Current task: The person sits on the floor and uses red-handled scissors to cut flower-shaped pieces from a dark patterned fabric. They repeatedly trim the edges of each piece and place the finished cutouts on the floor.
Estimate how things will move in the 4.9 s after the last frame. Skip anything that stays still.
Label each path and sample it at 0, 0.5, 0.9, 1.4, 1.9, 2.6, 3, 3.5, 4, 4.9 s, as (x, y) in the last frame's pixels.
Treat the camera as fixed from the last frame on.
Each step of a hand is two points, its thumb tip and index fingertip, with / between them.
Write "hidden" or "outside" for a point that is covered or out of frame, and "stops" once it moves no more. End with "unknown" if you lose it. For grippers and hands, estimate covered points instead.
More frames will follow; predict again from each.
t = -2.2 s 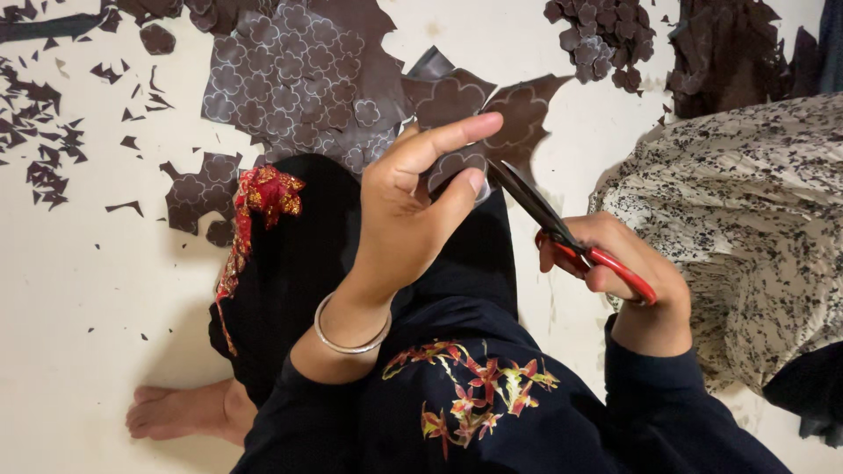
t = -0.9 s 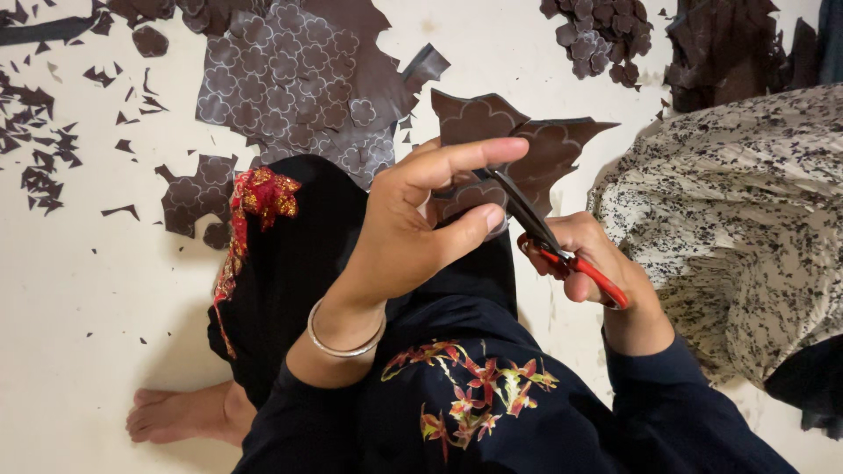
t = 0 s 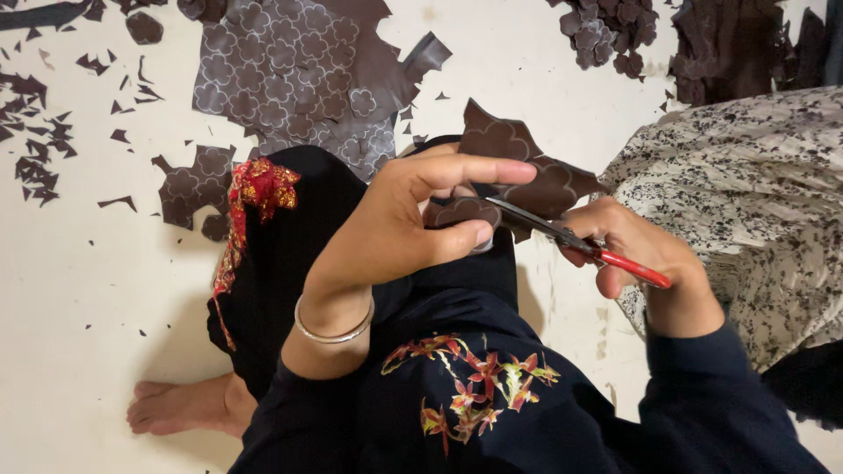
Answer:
red-handled scissors: (574, 242) (575, 242) (571, 247) (560, 243) (552, 242) (536, 129) (525, 120) (510, 127) (514, 158) (595, 141)
dark fabric piece with flower outlines: (516, 174) (511, 175) (508, 185) (508, 177) (499, 173) (468, 94) (457, 94) (449, 118) (457, 118) (476, 120)
small dark flower cutout: hidden hidden hidden hidden hidden (474, 133) (472, 133) (460, 137) (240, 16) hidden
left hand: (486, 237)/(524, 174) (480, 235)/(525, 177) (478, 241)/(526, 189) (470, 229)/(521, 172) (466, 222)/(515, 167) (485, 137)/(470, 75) (470, 117)/(461, 71) (462, 149)/(469, 108) (337, 38)/outside (472, 148)/(416, 56)
right hand: (630, 288)/(590, 257) (606, 291)/(600, 257) (583, 291)/(594, 263) (577, 276)/(580, 263) (586, 280)/(578, 265) (496, 155)/(502, 157) (489, 146)/(493, 146) (479, 151)/(484, 153) (488, 176)/(492, 180) (537, 170)/(525, 168)

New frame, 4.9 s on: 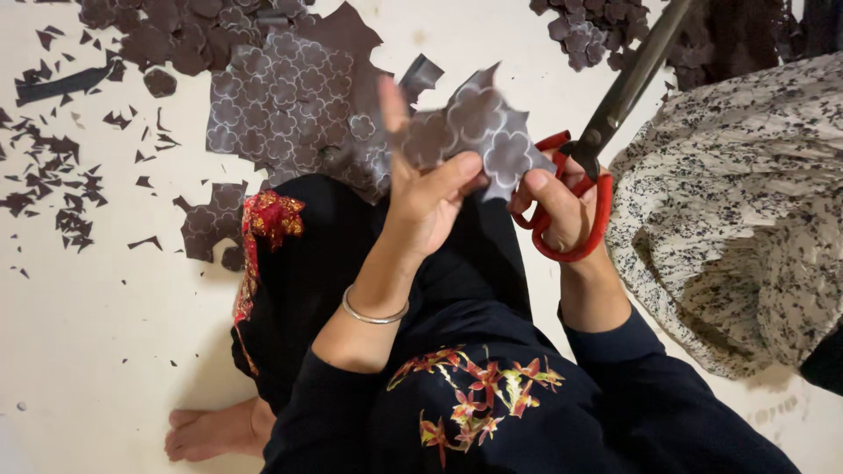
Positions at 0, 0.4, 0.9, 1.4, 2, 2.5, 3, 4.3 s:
red-handled scissors: (593, 142) (539, 152) (492, 196) (493, 190) (496, 192) (500, 192) (504, 193) (511, 194)
dark fabric piece with flower outlines: (472, 134) (413, 141) (398, 152) (408, 157) (406, 154) (413, 157) (407, 147) (414, 144)
left hand: (469, 162)/(408, 81) (471, 154)/(488, 133) (451, 143)/(446, 99) (465, 153)/(462, 119) (466, 147)/(449, 114) (473, 152)/(463, 125) (470, 150)/(444, 109) (476, 154)/(445, 104)
right hand: (538, 176)/(526, 175) (520, 194)/(510, 164) (488, 242)/(462, 197) (494, 243)/(479, 220) (509, 245)/(490, 228) (522, 250)/(474, 218) (531, 246)/(503, 226) (536, 242)/(508, 223)

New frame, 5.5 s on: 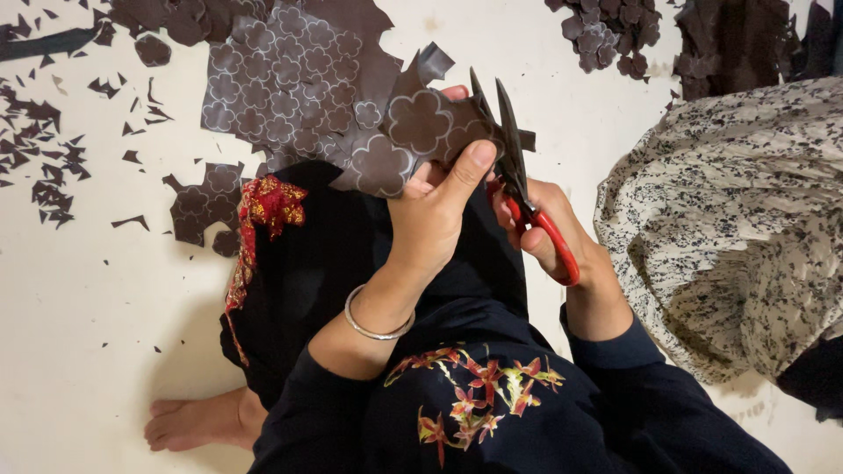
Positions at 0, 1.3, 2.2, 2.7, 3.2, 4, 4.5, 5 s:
red-handled scissors: (519, 192) (514, 189) (498, 224) (499, 217) (504, 214) (511, 201) (522, 189) (519, 207)
dark fabric piece with flower outlines: (419, 134) (410, 134) (396, 126) (402, 130) (411, 131) (425, 128) (424, 126) (460, 126)
left hand: (483, 147)/(460, 100) (467, 141)/(462, 128) (454, 130)/(446, 90) (463, 143)/(454, 100) (475, 145)/(473, 138) (481, 148)/(483, 141) (468, 143)/(473, 138) (496, 169)/(499, 168)
right hand: (543, 242)/(505, 216) (524, 252)/(487, 191) (508, 274)/(474, 241) (504, 266)/(483, 244) (518, 267)/(488, 244) (528, 253)/(494, 238) (529, 246)/(493, 210) (536, 264)/(487, 207)

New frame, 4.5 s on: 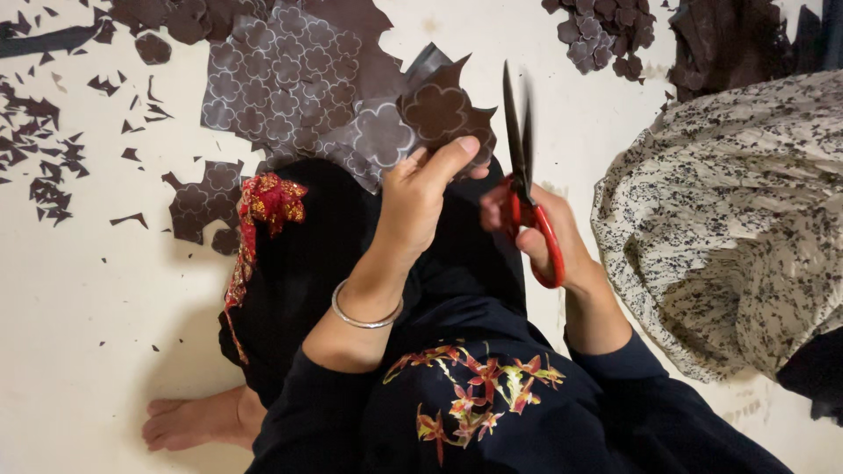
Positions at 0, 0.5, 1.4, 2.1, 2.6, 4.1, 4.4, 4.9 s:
red-handled scissors: (522, 187) (519, 205) (525, 222) (523, 214) (524, 217) (544, 226) (545, 229) (551, 232)
dark fabric piece with flower outlines: (424, 125) (460, 124) (472, 136) (455, 100) (453, 95) (501, 136) (507, 139) (512, 144)
left hand: (468, 142)/(473, 137) (496, 167)/(498, 166) (497, 186)/(471, 105) (482, 149)/(423, 127) (478, 154)/(473, 113) (517, 187)/(508, 123) (522, 194)/(511, 121) (527, 201)/(512, 121)
right hand: (529, 244)/(492, 209) (536, 261)/(486, 206) (556, 279)/(505, 235) (541, 262)/(497, 220) (546, 271)/(496, 224) (577, 283)/(521, 230) (585, 287)/(533, 243) (587, 289)/(536, 241)

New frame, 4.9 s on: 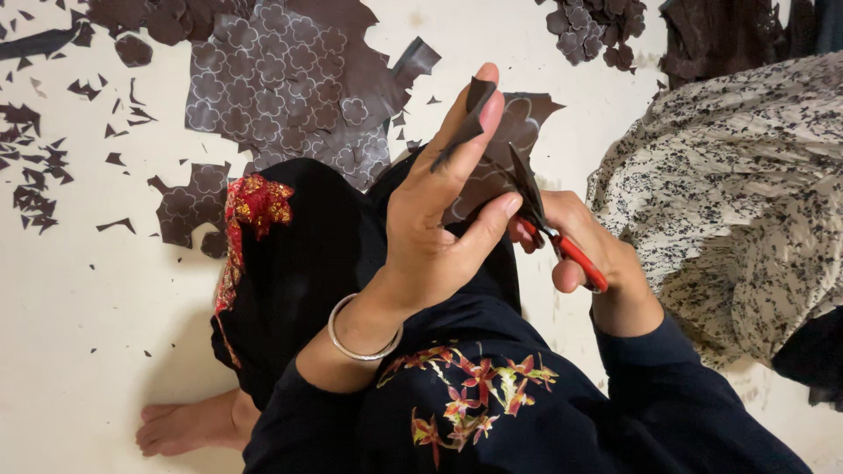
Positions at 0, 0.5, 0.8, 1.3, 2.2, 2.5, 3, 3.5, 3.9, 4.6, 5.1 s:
red-handled scissors: (544, 226) (549, 224) (545, 214) (534, 201) (529, 195) (519, 190) (528, 188) (543, 187) (554, 185) (558, 192) (544, 197)
dark fabric piece with flower outlines: (498, 138) (482, 129) (469, 120) (463, 107) (454, 101) (448, 96) (454, 98) (469, 106) (478, 115) (479, 125) (473, 116)
left hand: (516, 195)/(496, 114) (504, 196)/(475, 89) (498, 181)/(463, 83) (499, 171)/(462, 71) (482, 166)/(448, 66) (485, 158)/(440, 56) (490, 160)/(442, 61) (489, 177)/(465, 66) (488, 190)/(482, 81) (477, 202)/(496, 96) (472, 184)/(483, 95)
right hand: (580, 283)/(529, 236) (597, 272)/(537, 238) (583, 253)/(540, 231) (573, 240)/(519, 222) (558, 234)/(530, 216) (550, 231)/(519, 215) (555, 226)/(530, 211) (575, 227)/(551, 204) (587, 231)/(566, 201) (581, 239)/(585, 207) (559, 238)/(567, 217)

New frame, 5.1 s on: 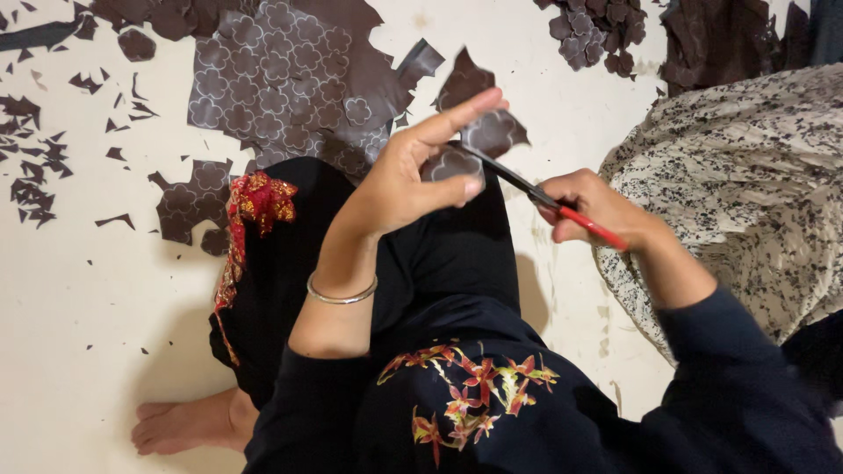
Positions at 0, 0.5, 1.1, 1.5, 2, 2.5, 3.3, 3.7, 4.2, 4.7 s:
red-handled scissors: (544, 200) (500, 212) (506, 221) (511, 225) (516, 227) (512, 223) (509, 220) (514, 219) (518, 207) (530, 191)
dark fabric piece with flower outlines: (477, 118) (507, 103) (518, 121) (520, 125) (518, 133) (523, 140) (507, 132) (514, 144) hidden hidden
small dark flower cutout: hidden (449, 125) (454, 146) (453, 147) (448, 150) (459, 154) (451, 150) (453, 152) (448, 160) (462, 144)
left hand: (474, 186)/(487, 98) (475, 136)/(436, 61) (477, 164)/(435, 54) (471, 165)/(432, 55) (460, 172)/(425, 54) (478, 175)/(439, 48) (472, 175)/(459, 62) (473, 181)/(469, 68) (459, 180)/(463, 100) (476, 151)/(466, 137)
right hand: (558, 242)/(566, 221) (489, 246)/(492, 231) (515, 268)/(509, 248) (524, 269)/(519, 253) (536, 271)/(527, 263) (540, 263)/(508, 262) (557, 249)/(508, 268) (593, 220)/(521, 279) (570, 215)/(524, 263) (512, 216)/(505, 213)

